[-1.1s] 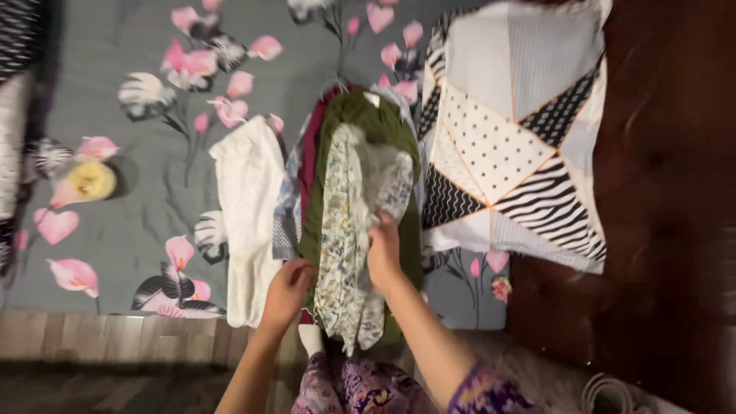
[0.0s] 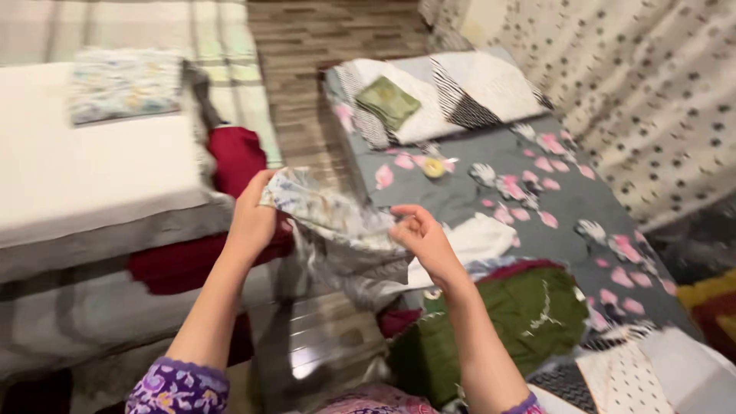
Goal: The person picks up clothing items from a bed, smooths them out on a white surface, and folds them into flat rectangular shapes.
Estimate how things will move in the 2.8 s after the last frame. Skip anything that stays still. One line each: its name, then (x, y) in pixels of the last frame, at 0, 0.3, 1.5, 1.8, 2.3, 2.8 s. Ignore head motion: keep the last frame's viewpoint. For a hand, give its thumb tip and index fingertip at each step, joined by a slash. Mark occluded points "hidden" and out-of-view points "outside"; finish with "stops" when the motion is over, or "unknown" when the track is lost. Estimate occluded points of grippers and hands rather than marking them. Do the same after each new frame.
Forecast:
floral patterned trousers: (339, 236) (190, 272) outside outside outside outside
left hand: (277, 188)/(291, 173) (101, 278)/(137, 258) outside outside outside outside
right hand: (392, 230)/(395, 210) (207, 314)/(218, 248) outside (31, 134)/(35, 134) outside outside

